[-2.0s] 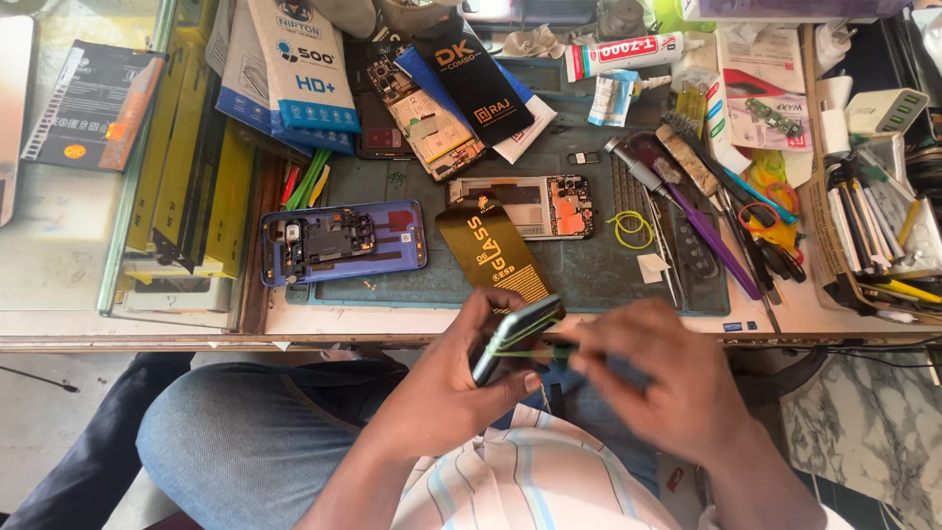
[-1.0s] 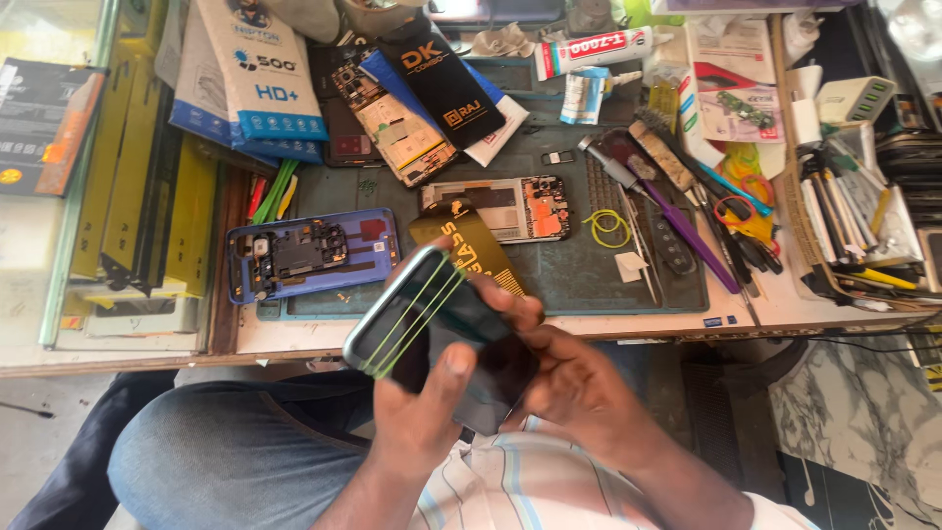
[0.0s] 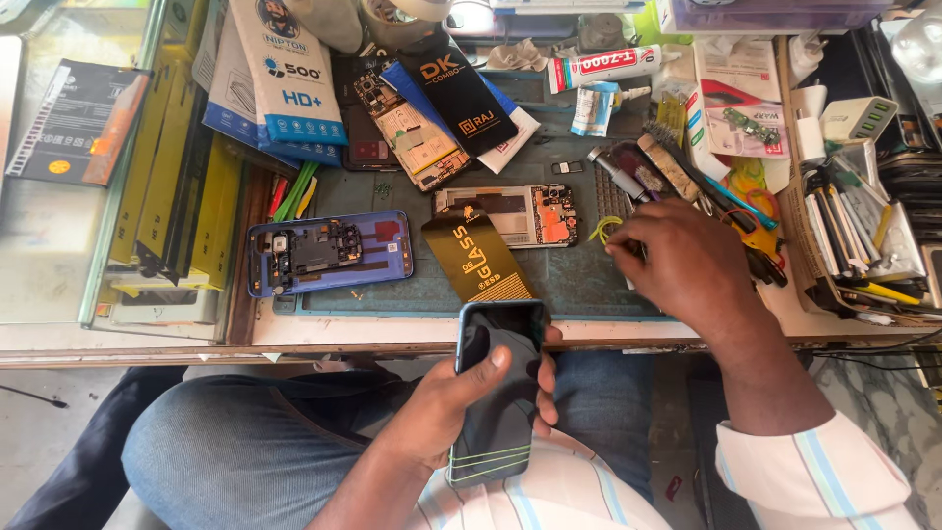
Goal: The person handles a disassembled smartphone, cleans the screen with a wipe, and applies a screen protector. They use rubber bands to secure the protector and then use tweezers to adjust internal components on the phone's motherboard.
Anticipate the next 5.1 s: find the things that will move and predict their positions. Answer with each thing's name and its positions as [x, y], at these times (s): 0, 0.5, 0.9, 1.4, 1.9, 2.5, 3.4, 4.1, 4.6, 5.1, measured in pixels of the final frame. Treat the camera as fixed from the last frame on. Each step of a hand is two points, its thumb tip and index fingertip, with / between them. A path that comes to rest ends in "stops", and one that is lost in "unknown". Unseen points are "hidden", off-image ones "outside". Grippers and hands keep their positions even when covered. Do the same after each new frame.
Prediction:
light blue smartphone with black screen: [496, 393] [502, 396] [505, 394] [503, 345] [467, 361] [509, 407] [472, 421] [483, 439] [492, 439] [480, 438]
green rubber band: [490, 462] [494, 466] [495, 464] [481, 447] [468, 432] [466, 456] [461, 497] [478, 517] [481, 517] [472, 512]
yellow-green rubber band: [608, 231] [596, 262] [575, 314] [510, 364] [534, 349] [533, 390] [485, 364] [488, 382] [500, 384] [501, 380]
left hand: [502, 352]/[547, 345] [501, 355]/[535, 294] [503, 369]/[566, 370] [519, 366]/[508, 319] [481, 354]/[483, 292] [508, 422]/[505, 354] [466, 395]/[524, 387] [437, 372]/[533, 396] [443, 366]/[540, 399] [436, 362]/[535, 397]
right hand: [614, 257]/[619, 248] [615, 267]/[612, 267] [595, 295]/[592, 312] [552, 399]/[555, 377] [808, 373]/[725, 388] [568, 462]/[513, 367] [548, 372]/[549, 353] [546, 399]/[544, 385] [560, 405]/[559, 389] [589, 381]/[608, 372]

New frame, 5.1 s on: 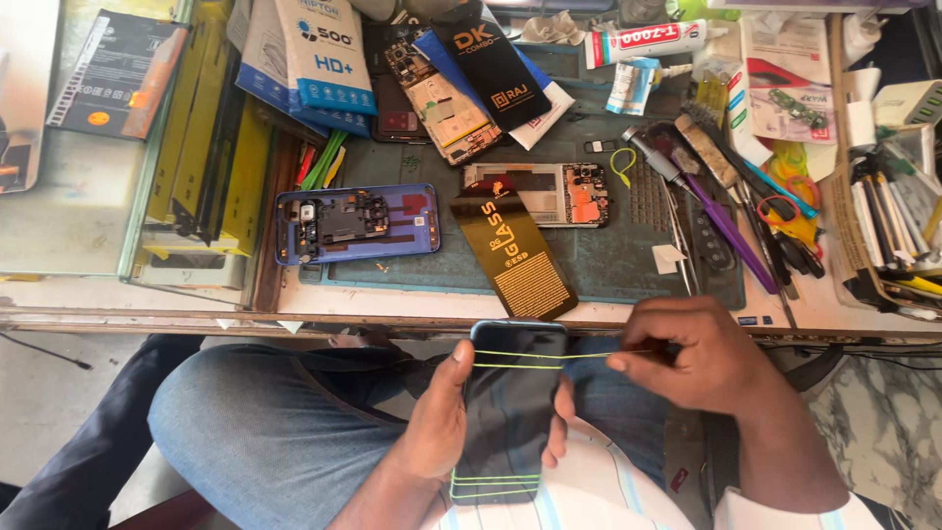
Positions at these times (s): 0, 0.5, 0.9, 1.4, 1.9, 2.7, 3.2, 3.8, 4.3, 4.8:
light blue smartphone with black screen: [506, 412] [512, 401] [511, 366] [539, 364] [531, 373] [492, 411] stops
green rubber band: [496, 484] [498, 469] [507, 422] hidden hidden [464, 478] [464, 480] [476, 483] [481, 487] [482, 488]
yellow-green rubber band: [527, 358] [572, 353] [569, 316] [576, 321] [538, 365] [519, 368] [508, 354] [495, 345] stops
left hand: [466, 335]/[564, 376] [466, 342]/[567, 343] [465, 385]/[546, 313] [516, 405]/[553, 317] [554, 413]/[528, 329] [462, 358]/[535, 358] [453, 333]/[542, 341] [444, 326]/[539, 333] stops
right hand: [617, 365]/[637, 357] [736, 349]/[720, 369] [751, 267]/[619, 256] [642, 312]/[564, 278] [568, 411]/[569, 391] [563, 373]/[575, 346] [569, 350]/[584, 344] [551, 359]/[553, 342] stops

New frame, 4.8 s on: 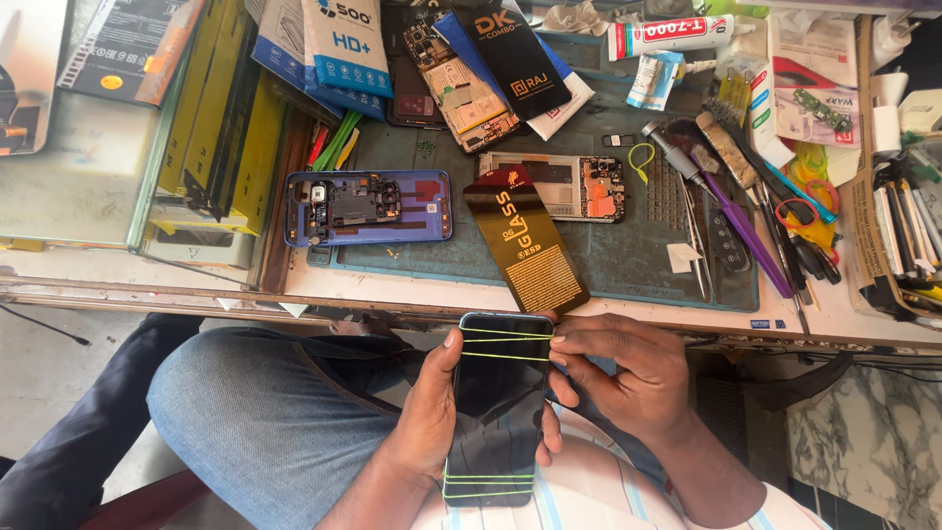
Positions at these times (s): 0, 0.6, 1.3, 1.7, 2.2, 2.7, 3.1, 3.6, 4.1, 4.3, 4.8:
light blue smartphone with black screen: [497, 409] [498, 407] [500, 407] [498, 406] [506, 414] [529, 389] [508, 358] [513, 342] [502, 352] [526, 347] [473, 340]
green rubber band: [489, 484] [490, 482] [490, 482] [493, 481] [499, 492] [510, 465] [499, 438] [513, 422] [491, 421] [483, 421] [462, 420]
yellow-green rubber band: [506, 343] [505, 342] [506, 338] [505, 334] [513, 344] [543, 335] [520, 308] [520, 289] [518, 313] [546, 315] [485, 280]
yellow-green rubber band: [640, 158] [640, 158] [640, 158] [640, 158] [640, 158] [640, 158] [636, 172] [620, 240] [597, 340] [558, 339] [534, 362]
left hand: [453, 326]/[549, 337] [450, 322]/[553, 334] [446, 317]/[555, 335] [451, 320]/[555, 341] [453, 338]/[561, 355] [526, 418]/[568, 393] [529, 391]/[546, 353] [537, 383]/[555, 345] [522, 424]/[532, 346] [527, 392]/[501, 340] [498, 392]/[511, 345]
right hand: [558, 357]/[560, 344] [571, 347]/[566, 327] [563, 333]/[557, 312] [558, 353]/[554, 314] [568, 343]/[551, 312] [618, 295]/[607, 277] [645, 155]/[643, 140] [576, 329]/[574, 310] [644, 309]/[619, 279] [599, 393]/[571, 308] [638, 366]/[655, 376]

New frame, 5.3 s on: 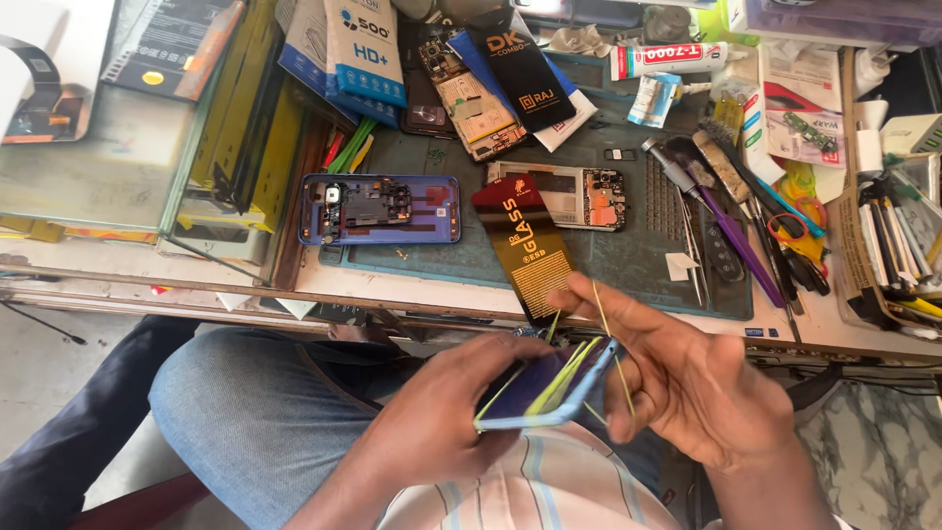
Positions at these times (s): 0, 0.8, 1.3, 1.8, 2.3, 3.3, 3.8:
light blue smartphone with black screen: [545, 386] [535, 349] [511, 370] [519, 381] [533, 381] [515, 342] [501, 347]
yellow-green rubber band: [567, 378] [559, 319] [529, 321] hidden hidden [538, 295] [510, 283]
yellow-green rubber band: [603, 339] [501, 386] [501, 384] [518, 392] [512, 368] [507, 357] [496, 354]
left hand: [514, 428]/[539, 348] [530, 407]/[516, 357] [531, 425]/[542, 374] [544, 428]/[519, 341] [538, 430]/[504, 341] [520, 405]/[538, 332] [516, 399]/[544, 371]
right hand: [754, 328]/[593, 291] [526, 402]/[529, 381] [553, 409]/[554, 291] [522, 403]/[510, 319] [523, 403]/[514, 333] [552, 358]/[551, 273] [563, 373]/[559, 358]

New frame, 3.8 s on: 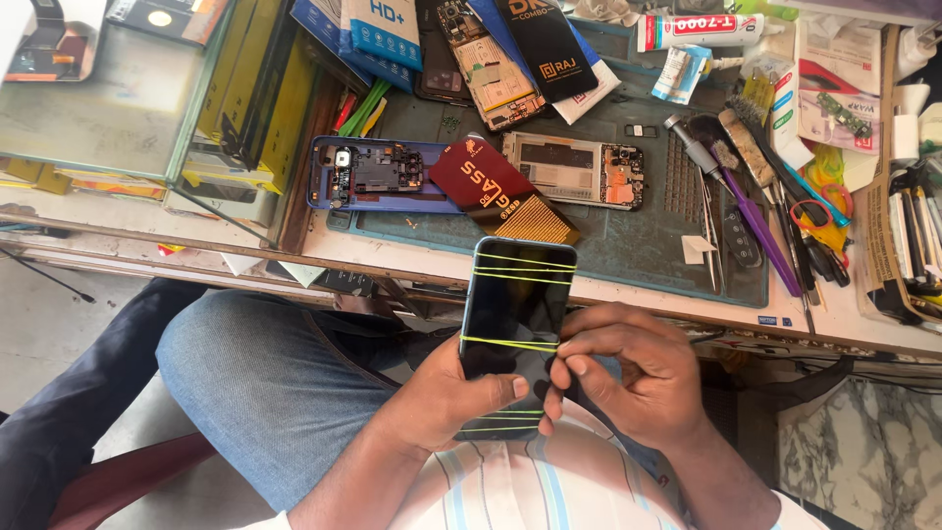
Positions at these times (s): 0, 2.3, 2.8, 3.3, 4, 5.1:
screen protector with gold GLASS lettering: [503, 196] [503, 196] [503, 196] [503, 196] [508, 207] outside
left hand: [526, 390]/[555, 361] [447, 293]/[459, 280] [444, 290]/[456, 278] [445, 288]/[457, 280] [464, 300]/[466, 260] [475, 337]/[482, 299]

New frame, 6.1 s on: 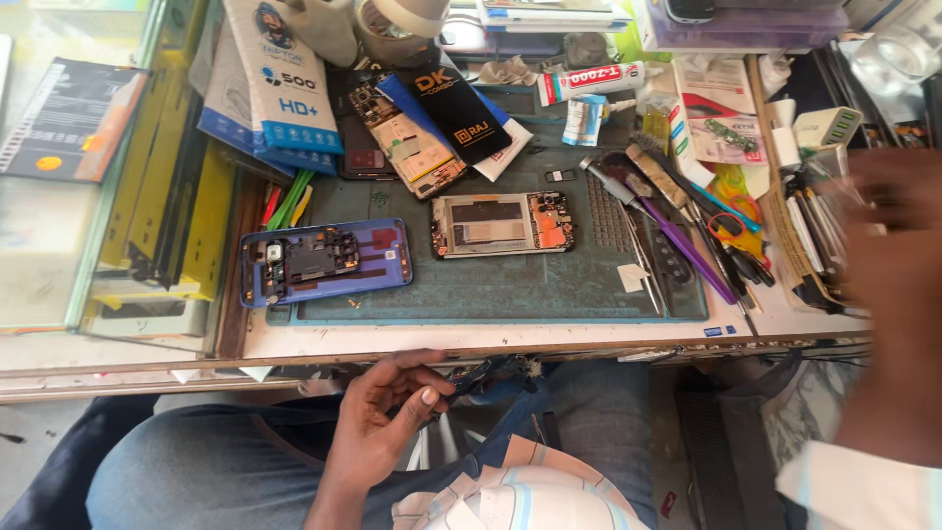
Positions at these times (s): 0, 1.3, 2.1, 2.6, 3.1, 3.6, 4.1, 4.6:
disassembled phone frame with exposed motherboard: [502, 224] [494, 346] [486, 425] [492, 424] [490, 401] [475, 318] [476, 310] [477, 323]
left hand: [434, 391]/[439, 359] [372, 328]/[479, 334] [435, 363]/[517, 367] [450, 366]/[519, 373] [441, 343]/[503, 320] [380, 324]/[404, 261] [372, 315]/[407, 262] [349, 319]/[402, 265]

